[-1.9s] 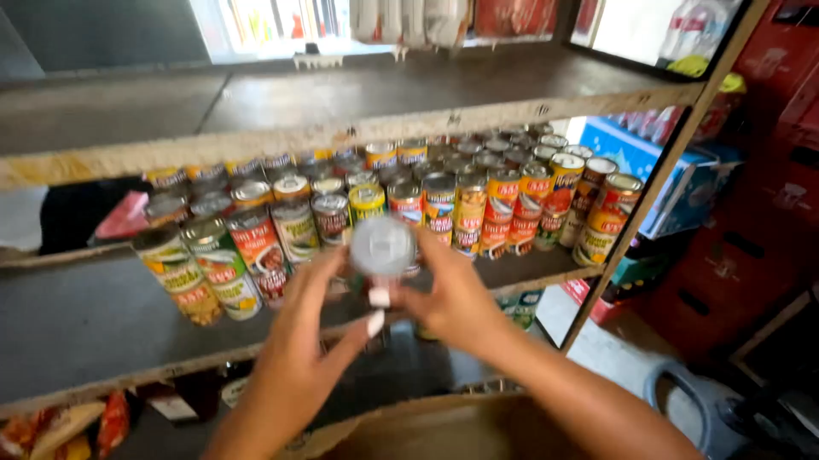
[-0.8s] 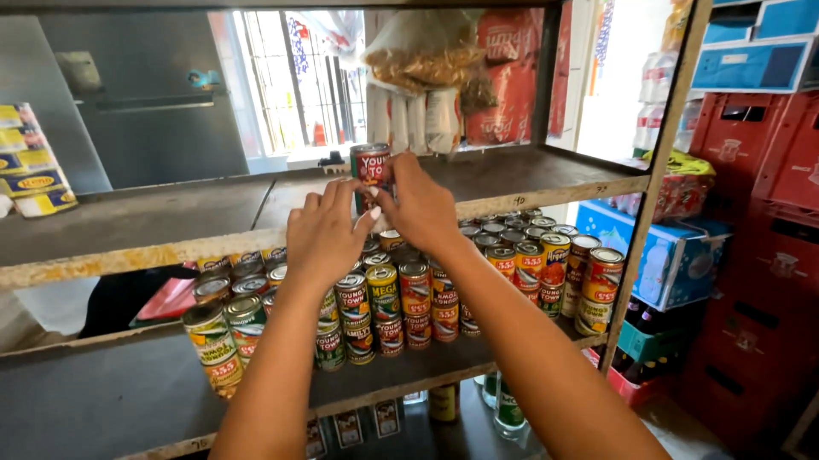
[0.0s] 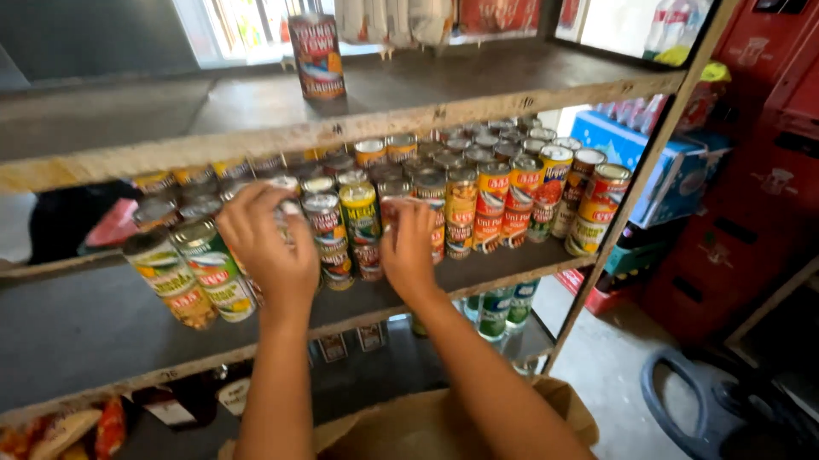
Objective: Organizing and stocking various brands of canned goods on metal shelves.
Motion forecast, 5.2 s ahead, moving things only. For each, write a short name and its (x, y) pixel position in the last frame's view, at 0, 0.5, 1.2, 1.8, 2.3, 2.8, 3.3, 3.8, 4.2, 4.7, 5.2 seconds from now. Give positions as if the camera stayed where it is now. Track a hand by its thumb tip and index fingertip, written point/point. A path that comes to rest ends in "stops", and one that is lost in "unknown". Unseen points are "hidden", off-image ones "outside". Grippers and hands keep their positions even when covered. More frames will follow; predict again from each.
red and yellow Young's Town sardines can: (324, 220) (324, 220) (324, 220) (331, 219) (323, 219) (262, 20) (273, 23) (282, 11) outside stops
green and yellow Mega can: (360, 211) (360, 211) (360, 211) (364, 200) (368, 188) outside (350, 30) (334, 18) outside stops
left hand: (295, 211)/(291, 190) (333, 226)/(328, 187) (325, 215)/(312, 173) (339, 207)/(319, 190) (335, 202)/(302, 182) (292, 11)/outside (296, 14)/outside (279, 17)/(278, 30) (232, 5)/outside (246, 196)/(242, 183) (292, 229)/(275, 196)
right hand: (391, 231)/(393, 199) (369, 217)/(357, 182) (361, 202)/(352, 166) (354, 207)/(360, 178) (357, 199)/(370, 172) outside (344, 17)/outside (340, 40)/(356, 25) (345, 19)/outside (389, 178)/(384, 162) (391, 205)/(390, 171)

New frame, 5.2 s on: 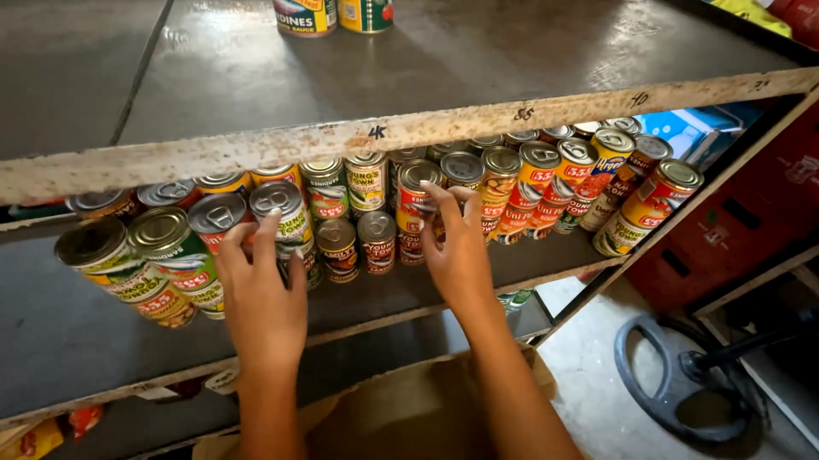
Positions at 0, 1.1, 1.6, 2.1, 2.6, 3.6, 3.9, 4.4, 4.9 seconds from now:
white Young's Town mackerel can: (284, 217) (312, 269) outside outside outside stops
red and yellow 555 sardines can: (417, 197) (512, 188) outside outside outside stops
green Young's Town sardines can: (462, 174) (462, 174) (462, 174) (462, 174) (462, 174) (460, 184) (465, 197) (474, 184) (384, 20)
left hand: (297, 258)/(273, 217) (308, 346)/(240, 257) outside outside outside (457, 244)/(432, 182) (462, 240)/(444, 191) (461, 252)/(420, 175) (389, 23)/outside
right hand: (425, 226)/(428, 183) (515, 217)/(594, 264) outside outside (432, 15)/outside (471, 214)/(491, 167) (462, 220)/(483, 206) (496, 264)/(610, 230) outside

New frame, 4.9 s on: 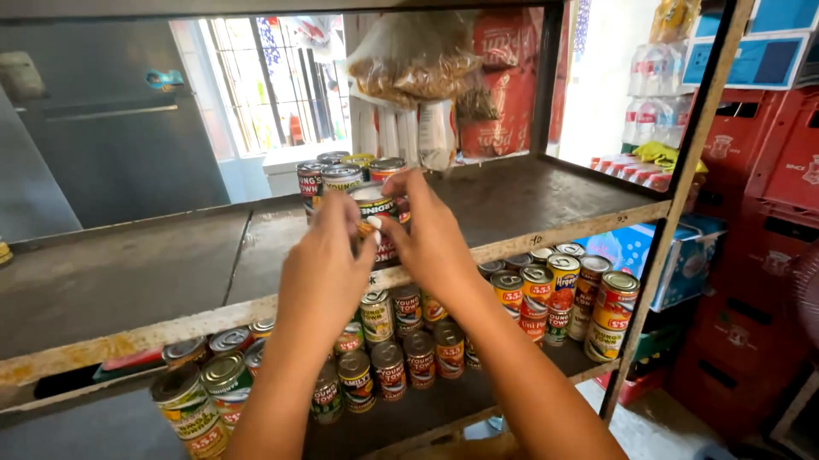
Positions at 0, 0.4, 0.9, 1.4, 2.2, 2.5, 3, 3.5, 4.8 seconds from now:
green Young's Town sardines can: (375, 224) (364, 200) (370, 193) stops
green 555 sardines can: (225, 388) (225, 388) (225, 388) (225, 388) (214, 393) (205, 394) (257, 319) (333, 230) (336, 200)
orange Uni-Pak squid can: (270, 367) (270, 367) (270, 367) (270, 367) (265, 385) (270, 367) (432, 248) (424, 215) (402, 190)
left hand: (372, 236)/(349, 218) (366, 237)/(362, 219) (306, 285)/(302, 264) (184, 419)/(177, 394) (222, 413)/(195, 392) (214, 416)/(187, 411) (275, 359)/(235, 336) (344, 239)/(308, 196) (122, 389)/(100, 387)
right hand: (382, 220)/(394, 186) (378, 227)/(381, 200) (416, 247)/(413, 221) (307, 382)/(292, 353) (260, 402)/(267, 375) (271, 394)/(281, 373) (435, 283)/(483, 253) (432, 219)/(442, 185) (316, 375)/(326, 379)

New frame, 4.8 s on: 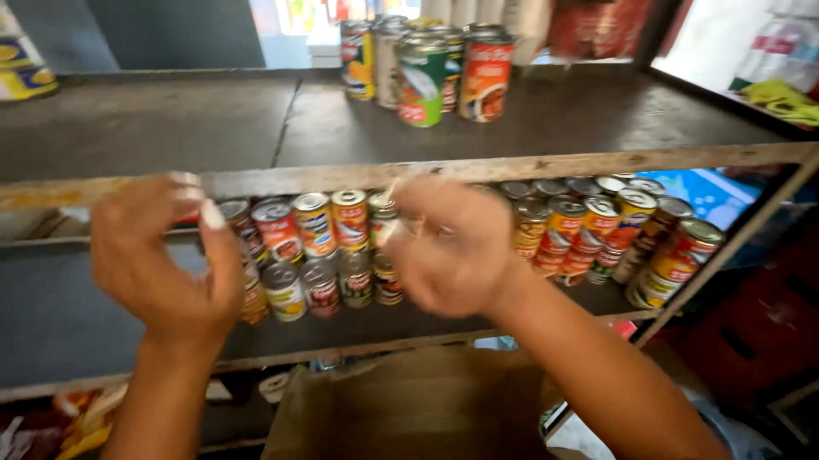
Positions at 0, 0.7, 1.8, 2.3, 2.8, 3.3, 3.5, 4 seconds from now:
white Young's Town mackerel can: hidden (227, 262) hidden (437, 95) (444, 88) (442, 69) (455, 72) (455, 72)
yellow-orange can with blue logo: (315, 225) (307, 229) (430, 192) (524, 89) (512, 84) (487, 53) (495, 71) (495, 71)
left hand: (204, 216)/(187, 207) (240, 277)/(206, 254) unknown
right hand: (393, 240)/(406, 243) (321, 239)/(312, 212) (444, 254)/(477, 236) (526, 68)/(563, 30) (532, 73)/(537, 83) (483, 110)/(471, 87) (487, 113)/(482, 88) (609, 221)/(622, 197)

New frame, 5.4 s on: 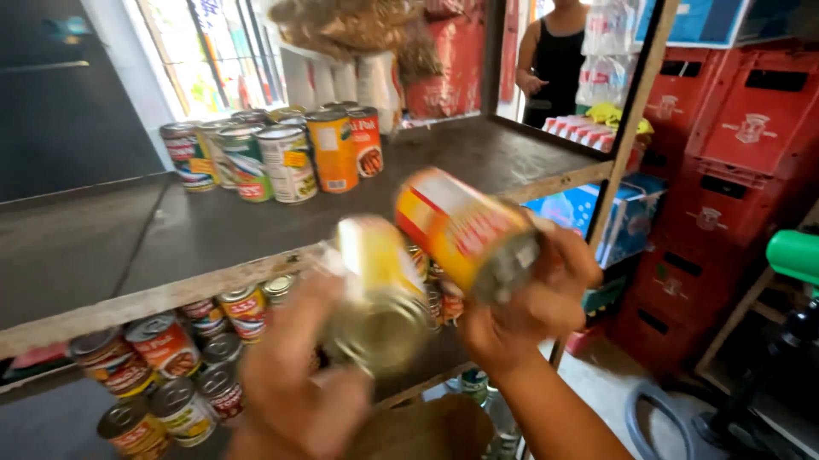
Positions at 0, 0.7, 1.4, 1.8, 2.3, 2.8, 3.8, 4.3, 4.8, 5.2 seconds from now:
gold 555 Spanish-style sardines can: (375, 294) (202, 209) (213, 174) (178, 177) stops
red and yellow 555 sardines can: (463, 236) (287, 188) (251, 180) (242, 169) stops
red and yellow 555 sardines can: (479, 251) (479, 251) (479, 251) (479, 251) (479, 251) (479, 251) (465, 251) (470, 309) (208, 195) (230, 209)
red and yellow 555 can: (545, 257) (545, 257) (545, 257) (545, 257) (549, 249) (554, 242) (555, 243) (559, 224) (318, 187) (301, 198)
left hand: (347, 334)/(322, 290) (211, 217)/(126, 182) (205, 214)/(202, 213) (219, 224)/(201, 200) (331, 318)/(311, 315) (468, 259)/(470, 231) (473, 266)/(451, 247) (477, 337)/(449, 300) (209, 190)/(140, 156) (237, 239)/(189, 174)
right hand: (456, 262)/(505, 262) (275, 192)/(292, 142) (255, 214)/(274, 197) (249, 215)/(260, 177) (522, 233)/(523, 217) (557, 260)/(568, 234) (549, 249)/(566, 242) (549, 245)/(609, 251) (326, 186)/(343, 148) (315, 209)/(304, 152)

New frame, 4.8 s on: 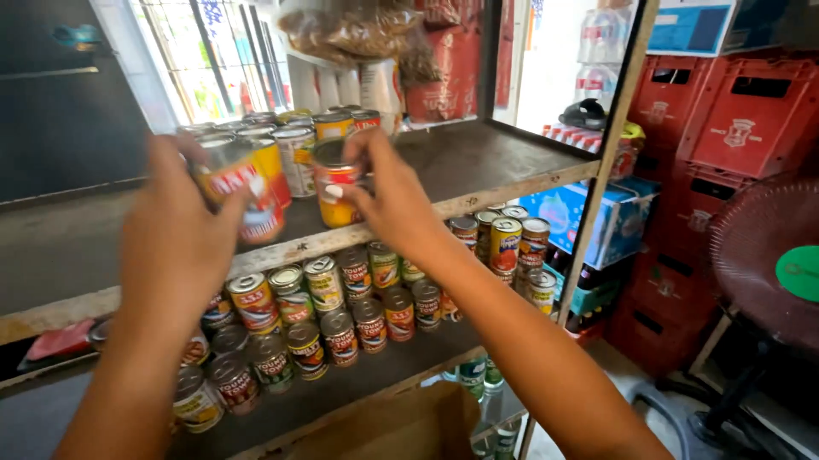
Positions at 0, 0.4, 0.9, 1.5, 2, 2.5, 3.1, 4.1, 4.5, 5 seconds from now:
red and yellow 555 sardines can: (243, 189) (257, 204) (276, 183) (262, 183) stops
red and yellow 555 can: (339, 184) (322, 195) (311, 174) (299, 177) stops
green Young's Town sardines can: (271, 362) (271, 362) (271, 362) (271, 362) (271, 362) (267, 368) (270, 393) (222, 222) (221, 216) (232, 190)
dark Family's Brand sardines can: (306, 350) (306, 350) (306, 350) (306, 350) (306, 350) (306, 356) (311, 378) (316, 201) (317, 194) (286, 183)
left hand: (245, 184)/(188, 153) (264, 231)/(222, 172) (269, 195)/(253, 152) (215, 154)/(182, 132) (246, 382)/(235, 360) (274, 397)/(259, 372) (277, 408)/(259, 391) (224, 220)/(166, 191) (202, 216)/(189, 228) (231, 204)/(222, 212)
right hand: (346, 184)/(362, 148) (334, 206)/(326, 153) (322, 185)/(317, 130) (325, 161)/(338, 107) (305, 355)/(291, 339) (311, 373)/(301, 351) (308, 396)/(303, 371) (299, 215)/(311, 172) (326, 191)/(344, 191) (283, 219)/(289, 205)

